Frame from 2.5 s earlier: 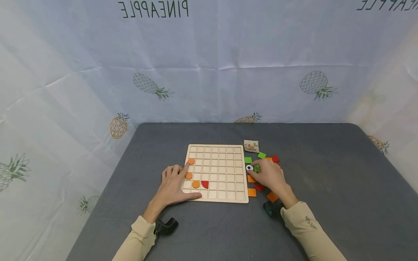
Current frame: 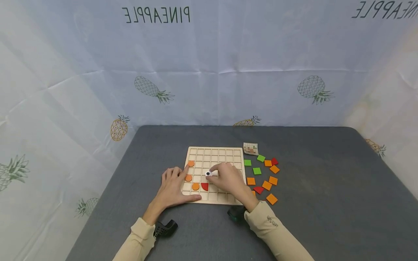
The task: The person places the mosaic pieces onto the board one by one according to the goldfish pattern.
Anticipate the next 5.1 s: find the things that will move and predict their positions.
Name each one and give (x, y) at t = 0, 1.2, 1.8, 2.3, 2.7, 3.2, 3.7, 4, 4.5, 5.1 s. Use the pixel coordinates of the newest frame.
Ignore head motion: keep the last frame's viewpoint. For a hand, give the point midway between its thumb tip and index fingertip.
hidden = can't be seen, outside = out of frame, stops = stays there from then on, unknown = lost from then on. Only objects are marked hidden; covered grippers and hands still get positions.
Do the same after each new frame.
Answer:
orange square tile: (251, 181) (251, 181) (251, 181) (251, 181) (251, 181) (251, 181) (251, 180) (251, 180) (251, 178) (241, 173)
right hand: (207, 177) (203, 180) (204, 180) (214, 179) (228, 177) (244, 180) (249, 183) (249, 183) (250, 182) (239, 176)

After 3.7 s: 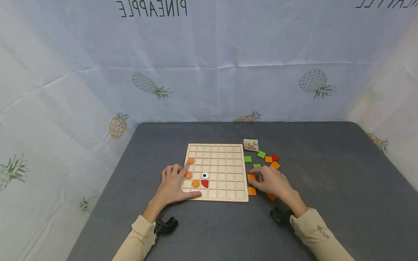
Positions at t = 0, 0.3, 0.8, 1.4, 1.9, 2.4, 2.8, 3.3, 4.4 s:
orange square tile: (251, 177) (251, 177) (251, 175) (241, 171) (224, 168) (213, 166) (206, 167) stops
right hand: (249, 180) (250, 180) (250, 179) (239, 174) (221, 170) (211, 169) (203, 170) (202, 169) (209, 169)

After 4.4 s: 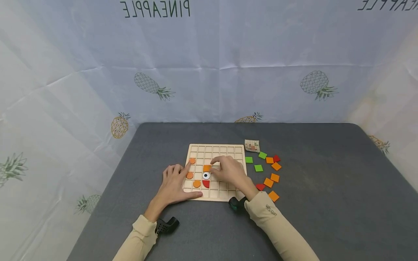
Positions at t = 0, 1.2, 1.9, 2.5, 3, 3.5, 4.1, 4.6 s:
red quarter-circle tile: (260, 187) (260, 187) (260, 186) (258, 182) (257, 180) (253, 177) (246, 174) (234, 168)
right hand: (210, 169) (256, 180) (260, 190) (259, 183) (259, 184) (256, 181) (248, 177) (236, 171)

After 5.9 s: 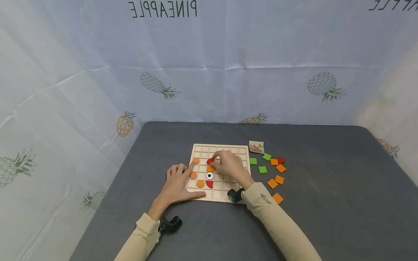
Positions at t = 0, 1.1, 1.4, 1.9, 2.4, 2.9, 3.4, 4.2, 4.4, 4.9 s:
orange square tile: (257, 193) (257, 193) (257, 193) (257, 193) (257, 193) (257, 192) (258, 187) (240, 175) (233, 172) (221, 169)
right hand: (211, 163) (214, 163) (223, 166) (244, 174) (255, 190) (258, 197) (259, 191) (241, 179) (233, 175) (220, 172)

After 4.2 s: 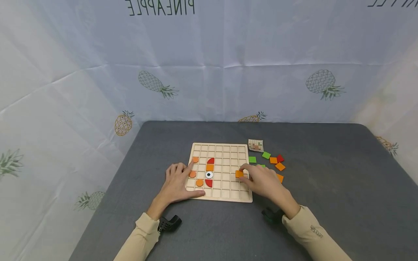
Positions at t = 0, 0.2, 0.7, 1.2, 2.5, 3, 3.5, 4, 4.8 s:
orange square tile: (239, 174) (232, 170) (220, 168) stops
right hand: (240, 178) (232, 174) (219, 170) (217, 170) (219, 170) (227, 172) (246, 177) (266, 182) (266, 185)

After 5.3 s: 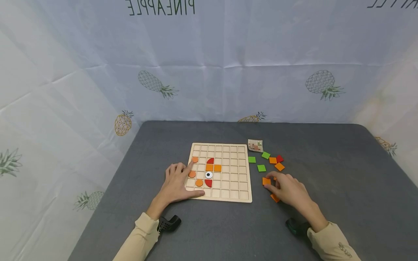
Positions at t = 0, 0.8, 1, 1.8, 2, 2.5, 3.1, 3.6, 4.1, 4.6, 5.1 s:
orange square tile: (266, 181) (260, 181) (257, 179) (232, 174) (226, 173) (218, 174) stops
right hand: (267, 187) (261, 186) (257, 184) (231, 178) (225, 177) (217, 178) (215, 178) (216, 178) (218, 179) (230, 180) (252, 186)

